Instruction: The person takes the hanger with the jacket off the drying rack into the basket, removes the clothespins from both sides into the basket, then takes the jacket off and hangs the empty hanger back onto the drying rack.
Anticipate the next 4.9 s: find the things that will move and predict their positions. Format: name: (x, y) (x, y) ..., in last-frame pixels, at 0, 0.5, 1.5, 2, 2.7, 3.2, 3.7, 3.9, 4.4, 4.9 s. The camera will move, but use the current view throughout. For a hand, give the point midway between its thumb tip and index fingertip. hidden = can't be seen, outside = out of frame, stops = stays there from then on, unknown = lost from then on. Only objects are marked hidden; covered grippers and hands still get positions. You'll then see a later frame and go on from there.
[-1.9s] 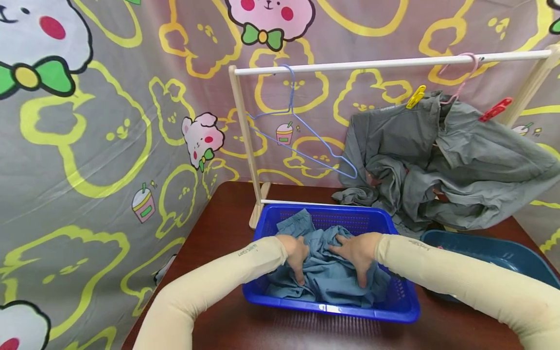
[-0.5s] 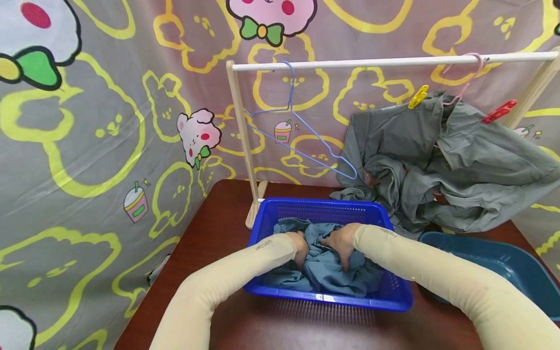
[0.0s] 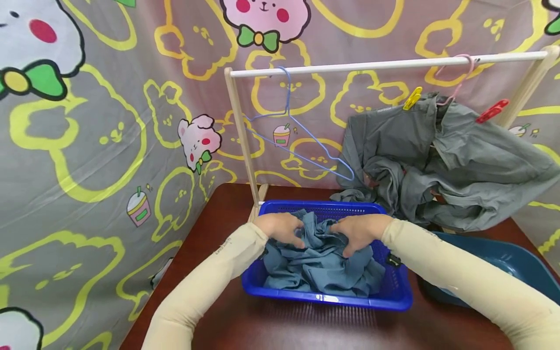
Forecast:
gray jacket: (439, 162) (439, 162) (439, 162) (440, 162) (437, 163) (435, 156) (429, 175) (429, 183) (425, 197) (422, 209)
pink hanger: (449, 102) (449, 102) (449, 102) (450, 101) (443, 103) (450, 87) (434, 116) (430, 128) (418, 157) (409, 178)
red clothespin: (493, 111) (493, 111) (493, 111) (493, 111) (487, 113) (497, 99) (483, 126) (479, 137) (464, 163) (455, 184)
yellow clothespin: (412, 98) (412, 98) (412, 98) (412, 98) (409, 97) (413, 82) (395, 113) (394, 127) (383, 156) (373, 181)
left hand: (304, 236) (270, 170) (247, 146) (246, 148) (246, 148) (246, 148) (246, 147) (245, 147) (246, 148) (251, 152)
right hand: (336, 243) (369, 216) (514, 130) (517, 140) (515, 150) (530, 139) (518, 158) (515, 169) (498, 191) (491, 203)

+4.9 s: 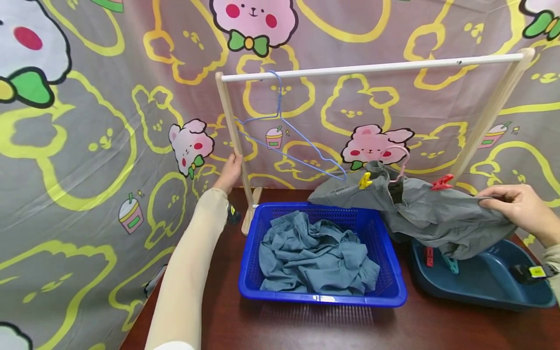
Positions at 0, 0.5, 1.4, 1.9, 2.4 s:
gray jacket: (413, 207) (403, 204) (386, 192) (364, 201) (363, 209)
pink hanger: (399, 178) (390, 173) (372, 151) (347, 164) (349, 176)
red clothespin: (443, 183) (435, 180) (419, 154) (384, 162) (383, 178)
yellow clothespin: (365, 181) (354, 177) (335, 155) (316, 172) (320, 184)
left hand: (244, 155) (282, 184) (287, 183) (292, 199) (293, 207)
right hand: (477, 200) (469, 194) (444, 176) (416, 181) (392, 171)

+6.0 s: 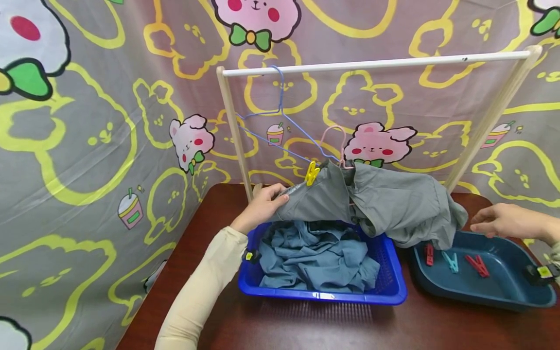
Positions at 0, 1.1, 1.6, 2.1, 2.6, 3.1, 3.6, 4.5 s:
gray jacket: (367, 200) (357, 203) (345, 206) (350, 207) (352, 209) (354, 208) (360, 208) (363, 201)
pink hanger: (344, 164) (351, 168) (339, 157) (349, 158) (357, 159) (353, 154) (349, 161) (348, 163)
yellow clothespin: (312, 173) (317, 179) (316, 180) (317, 180) (316, 184) (315, 179) (353, 185) (452, 219)

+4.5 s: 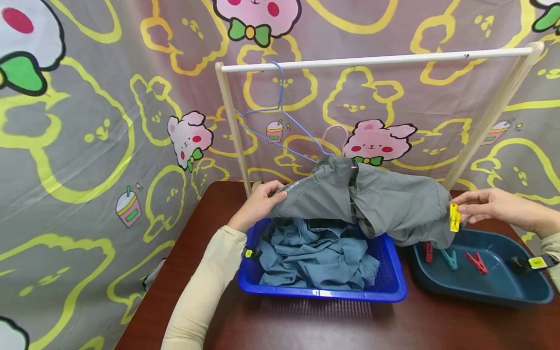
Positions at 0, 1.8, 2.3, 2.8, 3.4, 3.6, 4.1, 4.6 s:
pink hanger: (348, 160) (349, 159) (350, 159) (350, 158) (352, 158) (353, 159) (343, 162) (332, 169)
yellow clothespin: (454, 217) (476, 262) (473, 267) (473, 267) (473, 267) hidden hidden hidden
left hand: (287, 194) (287, 193) (287, 194) (287, 193) (285, 191) (285, 192) (291, 181) (305, 183)
right hand: (454, 207) (470, 257) unknown

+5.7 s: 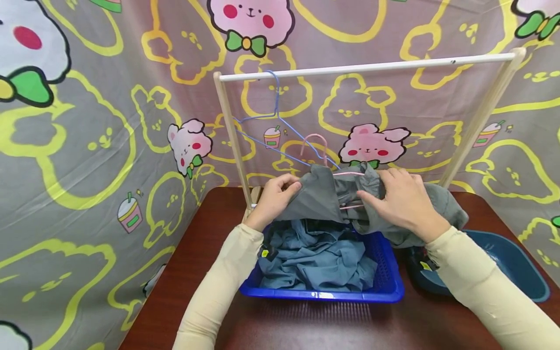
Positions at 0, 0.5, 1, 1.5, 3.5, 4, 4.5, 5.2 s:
gray jacket: (352, 202) (352, 204) (357, 204) (356, 206) (354, 194) (340, 195) (343, 204) (341, 220)
pink hanger: (328, 169) (319, 166) (314, 170) (309, 170) (293, 155) (288, 147) (293, 155) (306, 168)
left hand: (301, 183) (295, 183) (294, 182) (294, 181) (277, 165) (274, 159) (279, 164) (289, 175)
right hand: (369, 183) (386, 178) (400, 185) (391, 186) unknown

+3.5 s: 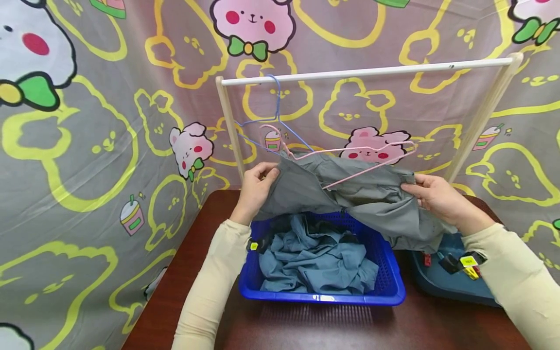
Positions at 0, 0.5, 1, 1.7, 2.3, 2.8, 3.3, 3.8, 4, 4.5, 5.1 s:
gray jacket: (354, 196) (341, 197) (344, 206) (342, 222) (345, 228) (344, 231) stops
pink hanger: (294, 157) (289, 150) (294, 158) (307, 171) (313, 179) (316, 184) (327, 184) (334, 185) (338, 183) (353, 180) (377, 179)
left hand: (278, 167) (275, 162) (280, 167) (290, 178) (294, 185) (298, 189) (295, 187) (305, 191) (302, 193) (295, 197) (285, 204)

